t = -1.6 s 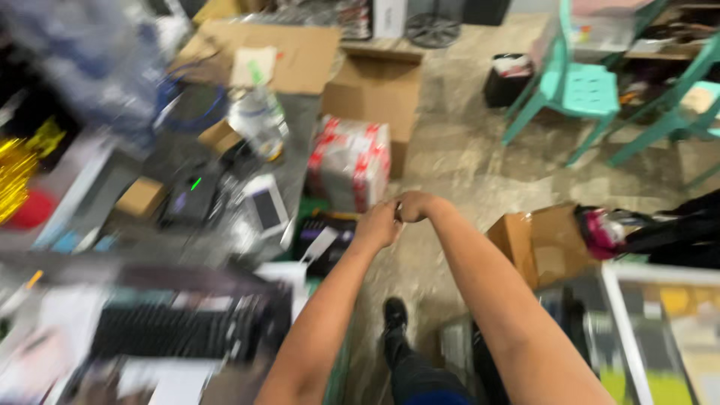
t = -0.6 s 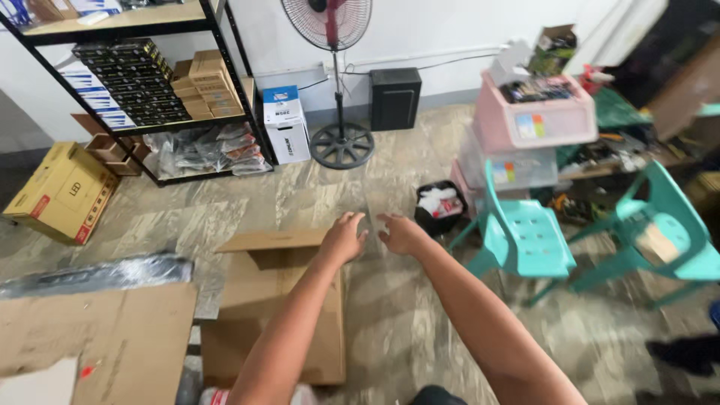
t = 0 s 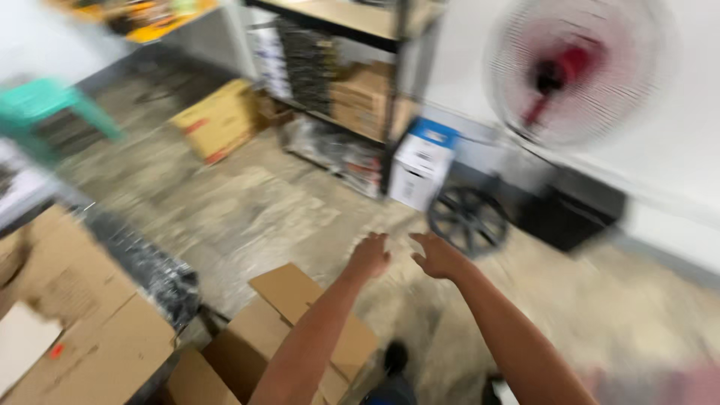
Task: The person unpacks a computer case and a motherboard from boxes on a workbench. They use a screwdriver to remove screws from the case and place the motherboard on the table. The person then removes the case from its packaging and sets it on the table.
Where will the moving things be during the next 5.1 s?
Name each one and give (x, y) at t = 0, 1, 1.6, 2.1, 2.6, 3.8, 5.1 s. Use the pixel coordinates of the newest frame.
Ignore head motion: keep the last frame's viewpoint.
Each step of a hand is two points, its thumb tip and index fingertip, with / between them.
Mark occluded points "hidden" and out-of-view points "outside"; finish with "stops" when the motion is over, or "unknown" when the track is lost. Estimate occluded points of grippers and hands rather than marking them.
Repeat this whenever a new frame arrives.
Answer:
left hand: (390, 254)/(385, 232) (226, 123)/(213, 116) (123, 68)/(118, 61) (106, 39)/(104, 33) (101, 23)/(107, 24) (122, 25)/(127, 23) (96, 33)/(102, 31)
right hand: (413, 255)/(411, 231) (233, 121)/(222, 116) (138, 77)/(135, 73) (126, 39)/(126, 36) (154, 56)/(157, 59) (105, 16)/(109, 19) (103, 14)/(106, 13)

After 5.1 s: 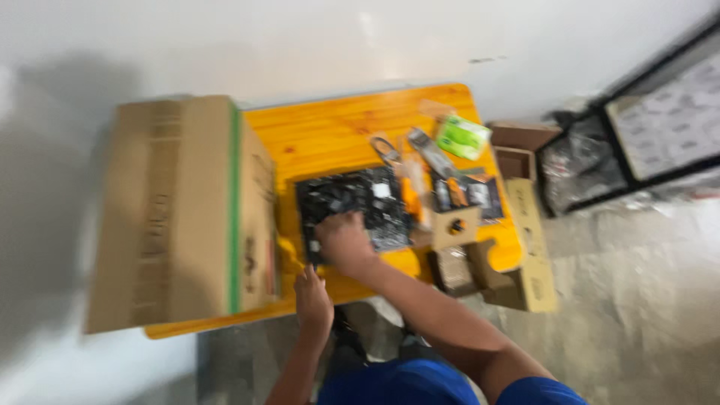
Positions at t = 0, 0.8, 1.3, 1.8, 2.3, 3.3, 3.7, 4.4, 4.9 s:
small black cardboard cooler box with round hole: (461, 254) (458, 251) (447, 252) (448, 251) (453, 244) (454, 241) (447, 255) stops
left hand: (322, 280)/(312, 265) (441, 256)/(430, 239) (412, 265)/(416, 246) (415, 262)/(424, 242) (416, 254)/(425, 222) (436, 262)/(433, 240) (432, 264)/(424, 237) (438, 279)/(441, 249) (423, 255)/(426, 238)
right hand: (326, 245)/(326, 239) (461, 201)/(471, 181) (455, 209)/(457, 167) (464, 247)/(485, 185) (448, 280)/(441, 240) (450, 258)/(476, 215) (464, 266)/(452, 246) (436, 281)/(438, 240) (457, 285)/(449, 225)

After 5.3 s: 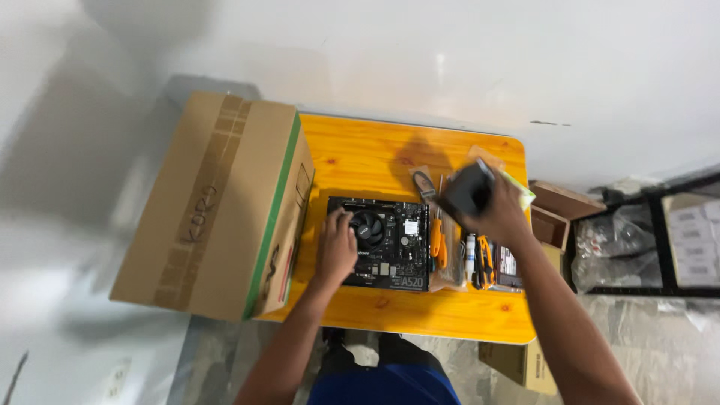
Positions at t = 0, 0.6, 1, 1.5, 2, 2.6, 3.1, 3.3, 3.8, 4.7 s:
black motherboard with cooler fan: (378, 241) (371, 244) (374, 242) (372, 242) (369, 244) (364, 241) (360, 236) stops
small black cardboard cooler box with round hole: (468, 191) (376, 147) stops
left hand: (351, 228)/(348, 213) (316, 241)/(314, 223) (318, 243)/(317, 228) (319, 252)/(317, 236) (314, 233)/(309, 227) (316, 225)/(315, 227) (318, 226)/(301, 211) (353, 245)/(337, 205) (352, 250)/(333, 204) (346, 247)/(332, 203)
right hand: (459, 222)/(489, 171) (347, 269)/(342, 216) (352, 265)/(342, 213) (350, 265)/(339, 212) (395, 245)/(405, 224) (389, 259)/(418, 246) (411, 256)/(415, 240) (414, 260)/(416, 250) (418, 277)/(420, 267) (422, 238)/(432, 234)

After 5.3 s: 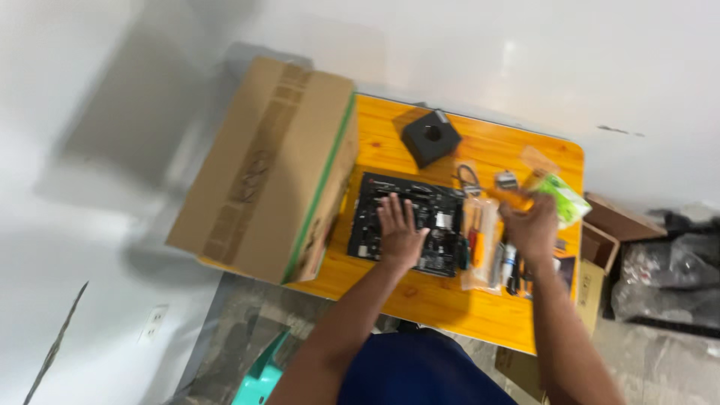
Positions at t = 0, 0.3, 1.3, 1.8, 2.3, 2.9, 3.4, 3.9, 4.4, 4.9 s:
long orange-handled screwdriver: (506, 199) (417, 164) (384, 164) (375, 179) (376, 181) (446, 230) (447, 229) (438, 237) (441, 232) (431, 234)
left hand: (427, 229)/(406, 199) (435, 226)/(415, 197) (437, 227)/(419, 199) (437, 228)/(419, 199) (433, 227)/(417, 198) (404, 247)/(428, 207) (400, 245)/(423, 205) stops
right hand: (498, 203)/(515, 194) (428, 164)/(446, 141) (404, 170)/(409, 147) (399, 192)/(400, 172) (385, 184)/(402, 164) (448, 229)/(462, 215) (446, 225)/(458, 211) (436, 236)/(448, 219) (441, 229)/(454, 216) (423, 228)/(441, 216)

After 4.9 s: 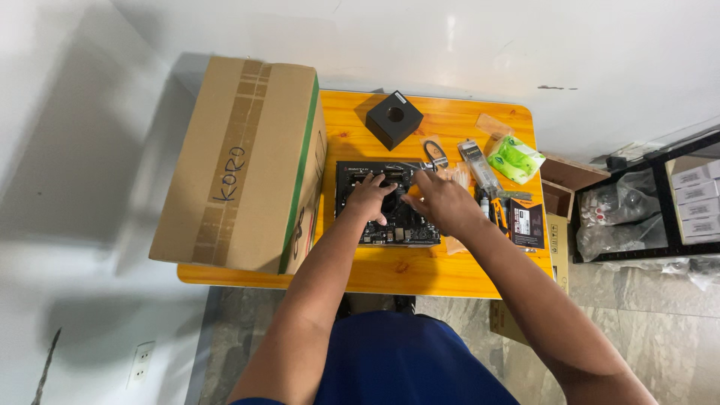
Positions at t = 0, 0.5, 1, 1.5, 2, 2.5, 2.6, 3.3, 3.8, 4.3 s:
long orange-handled screwdriver: (416, 197) (410, 164) (355, 197) (357, 193) (354, 174) (424, 152) (424, 150) (423, 153) (417, 158) (417, 163)
left hand: (383, 226)/(398, 182) (409, 223)/(399, 178) (409, 206)/(402, 205) (411, 218)/(400, 201) (411, 212)/(391, 186) (383, 213)/(361, 177) (380, 216)/(359, 178) (377, 215)/(356, 179) (381, 194)/(378, 190) (382, 192)/(380, 192)
right hand: (405, 199)/(420, 185) (407, 167)/(424, 150) (360, 206)/(371, 191) (363, 202)/(371, 180) (342, 175)/(363, 161) (401, 153)/(415, 135) (399, 155)/(411, 138) (398, 160)/(411, 145) (395, 167)/(405, 152) (403, 179)/(394, 159)

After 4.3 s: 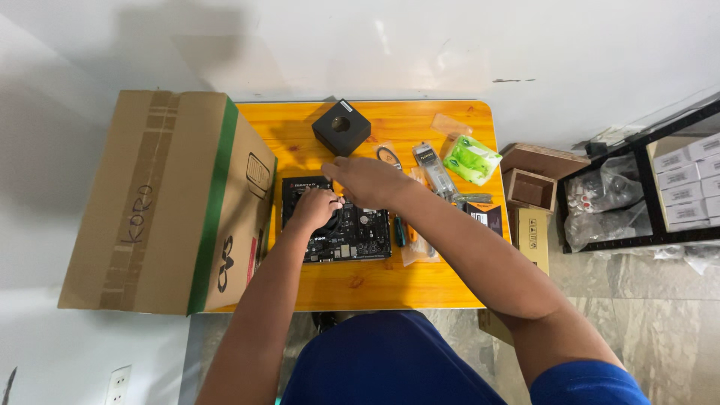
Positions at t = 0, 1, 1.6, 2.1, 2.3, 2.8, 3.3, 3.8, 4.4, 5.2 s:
large cardboard computer case box with green stripe: (169, 202) (169, 202) (169, 202) (169, 202) (169, 202) (169, 202) (180, 197) (177, 197) (205, 199) (174, 210)
black motherboard with cooler fan: (336, 220) (336, 220) (336, 220) (334, 214) (340, 213) (347, 207) (354, 207) stops
long orange-handled screwdriver: (339, 183) (438, 236) (430, 230) stops
orange and black pliers: (454, 222) (454, 222) (454, 222) (454, 222) (454, 222) (454, 222) (454, 222) (455, 217) (366, 148) (285, 113)
left hand: (341, 203)/(340, 203) (339, 237)/(349, 197) (331, 210)/(313, 179) (287, 221)/(283, 227) (294, 216)/(297, 230) (248, 181)/(252, 175) (230, 159)/(214, 130) (214, 153)/(203, 128) (197, 102)/(195, 83) (200, 130)/(180, 100)
right hand: (341, 195)/(330, 175) (455, 250)/(455, 249) (422, 243)/(436, 238) (403, 238)/(414, 222) (380, 232)/(396, 212) (327, 205)/(326, 188) (403, 221)/(404, 213) (449, 229)/(464, 221) (368, 177)/(388, 163) (289, 137)/(298, 134)

